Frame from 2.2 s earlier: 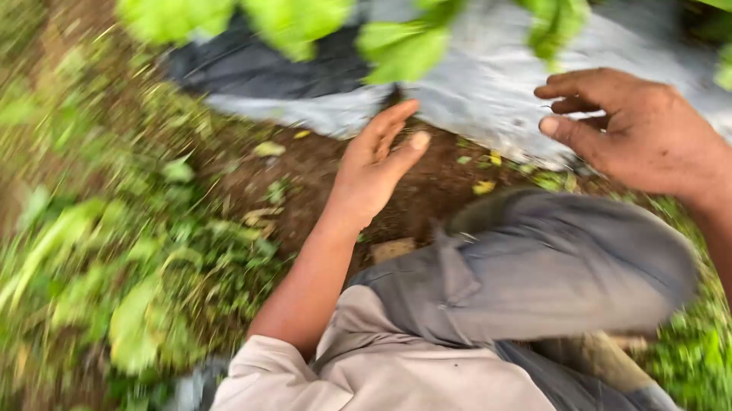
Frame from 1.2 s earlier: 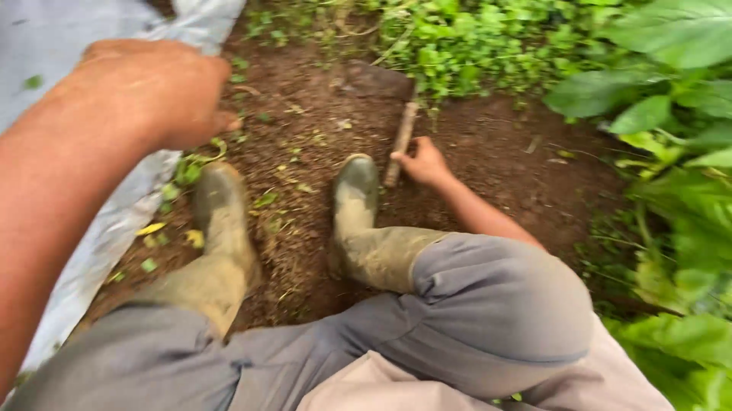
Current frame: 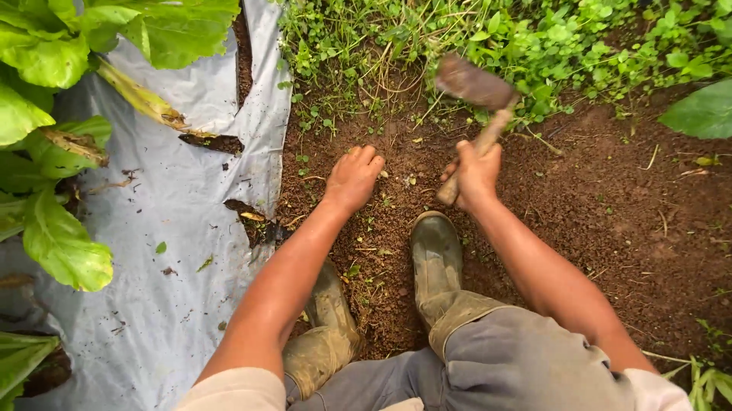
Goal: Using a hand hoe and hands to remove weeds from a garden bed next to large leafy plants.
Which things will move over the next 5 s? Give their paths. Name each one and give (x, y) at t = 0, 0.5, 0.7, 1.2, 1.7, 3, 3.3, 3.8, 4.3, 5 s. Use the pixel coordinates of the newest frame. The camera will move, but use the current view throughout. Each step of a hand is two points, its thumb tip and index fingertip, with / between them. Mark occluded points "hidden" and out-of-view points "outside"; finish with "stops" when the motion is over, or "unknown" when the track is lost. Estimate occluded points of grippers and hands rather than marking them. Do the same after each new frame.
hand hoe with wooden handle: (492, 126) (439, 137) (482, 115) (482, 106) (437, 112) (445, 92) (455, 88) (396, 122) (420, 108) (409, 104)
left hand: (371, 171)/(379, 170) (362, 172)/(369, 173) (369, 173)/(378, 171) (360, 171)/(368, 165) (355, 172)/(360, 161) (353, 169)/(360, 157) (350, 169)/(358, 154) (348, 168)/(353, 148) (339, 175)/(354, 134) (337, 175)/(340, 164)
right hand: (461, 140)/(475, 142) (425, 169)/(434, 161) (452, 127)/(466, 128) (451, 121)/(464, 118) (417, 146)/(430, 135) (414, 114)/(430, 111) (424, 105)/(438, 104) (385, 166)/(400, 153) (403, 141)/(411, 133) (395, 138)/(403, 123)

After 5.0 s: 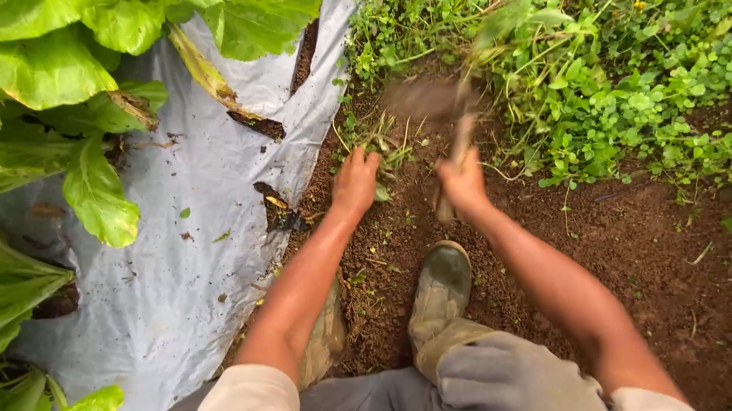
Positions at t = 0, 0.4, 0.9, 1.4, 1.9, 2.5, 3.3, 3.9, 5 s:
hand hoe with wooden handle: (462, 131) (505, 76) (509, 100) (443, 119) (476, 105) (456, 101) (481, 88) (443, 103) (442, 115)
clump of thin grassy weeds: (375, 143) (377, 153) (375, 150) (375, 146) (374, 143) (371, 138) (372, 133) (371, 127) (371, 124)
left hand: (369, 180)/(376, 170) (373, 179)/(378, 164) (373, 172)/(378, 154) (370, 168)/(374, 152) (369, 168)/(374, 153) (367, 162)/(372, 148) (363, 161)/(370, 146) (361, 162)/(365, 147) (358, 162)/(361, 146)
right hand: (439, 163)/(451, 149) (478, 112)/(496, 102) (471, 116)/(484, 117) (423, 151)/(435, 147) (442, 133)/(456, 133) (425, 132)/(441, 126) (447, 117)/(462, 114) (426, 138)/(437, 132) (425, 153)/(436, 146)

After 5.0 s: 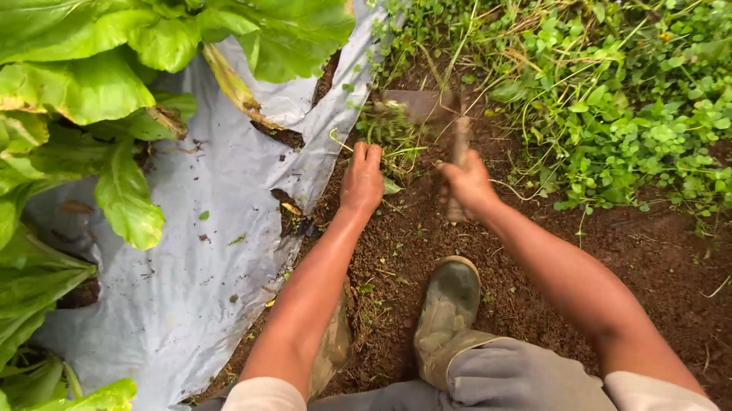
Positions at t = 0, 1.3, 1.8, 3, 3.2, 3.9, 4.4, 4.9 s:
hand hoe with wooden handle: (460, 132) (482, 120) (444, 133) (422, 164) (458, 161) (516, 148) (523, 117) (483, 151)
clump of thin grassy weeds: (389, 137) (385, 190) (381, 186) (376, 195) (382, 196) (412, 212) (412, 200) (408, 196)
left hand: (374, 173)/(378, 157) (380, 212)/(376, 189) (378, 212)/(371, 190) (377, 220)/(368, 197) (375, 220)/(367, 198) (387, 203)/(421, 193) (387, 202)/(406, 196) (383, 198)/(401, 190)
right hand: (440, 169)/(452, 163) (451, 145)/(454, 152) (424, 166)/(435, 157) (412, 201)/(418, 186) (456, 201)/(458, 187) (484, 177)/(495, 169) (486, 135)/(500, 133) (460, 187)/(470, 176)

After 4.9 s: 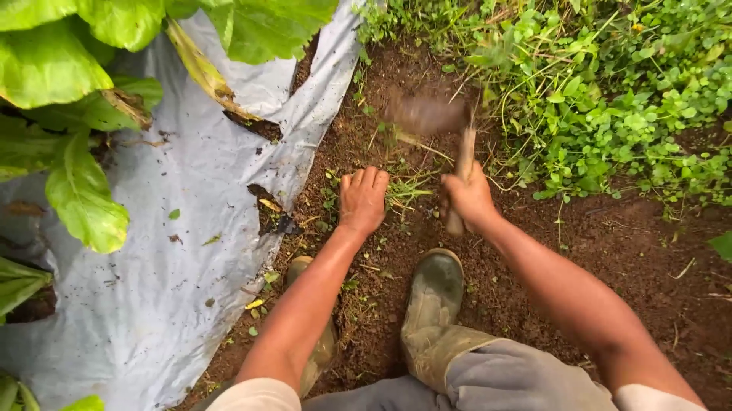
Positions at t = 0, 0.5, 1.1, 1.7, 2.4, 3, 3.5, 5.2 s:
hand hoe with wooden handle: (465, 143) (450, 139) (434, 137) (422, 191) (424, 176) (471, 188) (554, 195) (505, 197)
clump of thin grassy weeds: (391, 191) (386, 187) (378, 180) (384, 229) (358, 260) (379, 320) (432, 243) (435, 214)
left hand: (366, 193)/(384, 184) (362, 189)/(377, 178) (355, 187)/(368, 174) (367, 240)/(387, 212) (327, 271)/(354, 243) (352, 316)/(375, 309) (421, 238)/(435, 230) (420, 194)/(439, 205)
right hand: (444, 180)/(454, 168) (439, 178)/(445, 169) (424, 177)/(429, 165) (431, 229)/(430, 210) (411, 212)/(416, 197) (504, 226)/(499, 210) (519, 230)/(534, 222) (547, 291)/(483, 251)

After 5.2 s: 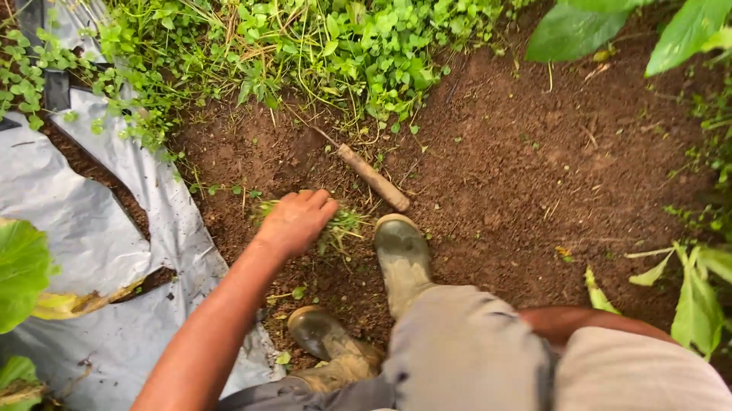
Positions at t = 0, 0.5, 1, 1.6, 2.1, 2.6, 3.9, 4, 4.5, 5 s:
clump of thin grassy weeds: (329, 223) (307, 209) (368, 178) (422, 187) (499, 157) (580, 200) (468, 172) (471, 172) (502, 185) (545, 185)
small leafy weed sprig: hidden hidden hidden hidden hidden hidden (605, 155) (538, 140) hidden hidden
left hand: (303, 221)/(327, 213) (292, 195)/(307, 196) (360, 157)/(375, 168) (412, 164)/(429, 170) (503, 125)/(517, 138) (544, 174)/(576, 179) (446, 151)/(487, 151) (449, 147)/(491, 150) (477, 158)/(519, 160) (523, 161)/(558, 169)

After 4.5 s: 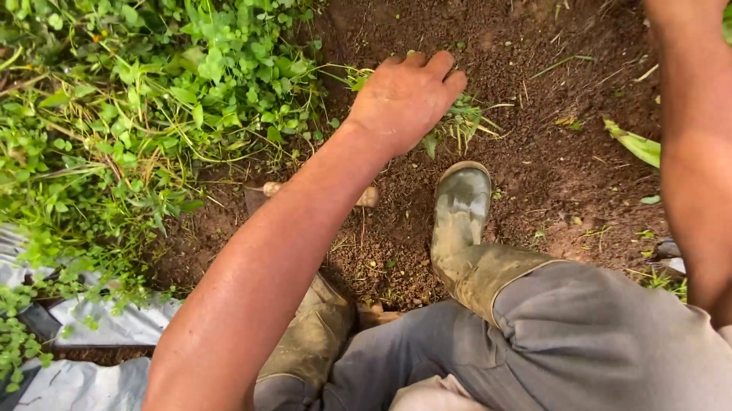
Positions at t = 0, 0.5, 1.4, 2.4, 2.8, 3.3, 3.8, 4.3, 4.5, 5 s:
clump of thin grassy weeds: (448, 116) (491, 84) (514, 66) (526, 104) (546, 97) (507, 73) (507, 69) (479, 76) (474, 57) (477, 61)
bunch of long-stemmed leafy weeds: hidden hidden outside (561, 15) outside outside outside outside outside outside
left hand: (407, 109)/(448, 80) (452, 78)/(492, 57) (465, 61)/(516, 31) (505, 77)/(545, 60) (505, 89)/(579, 48) (456, 67)/(521, 14) (465, 59)/(525, 8) (459, 43)/(485, 18) (424, 59)/outside (429, 65)/(483, 2)

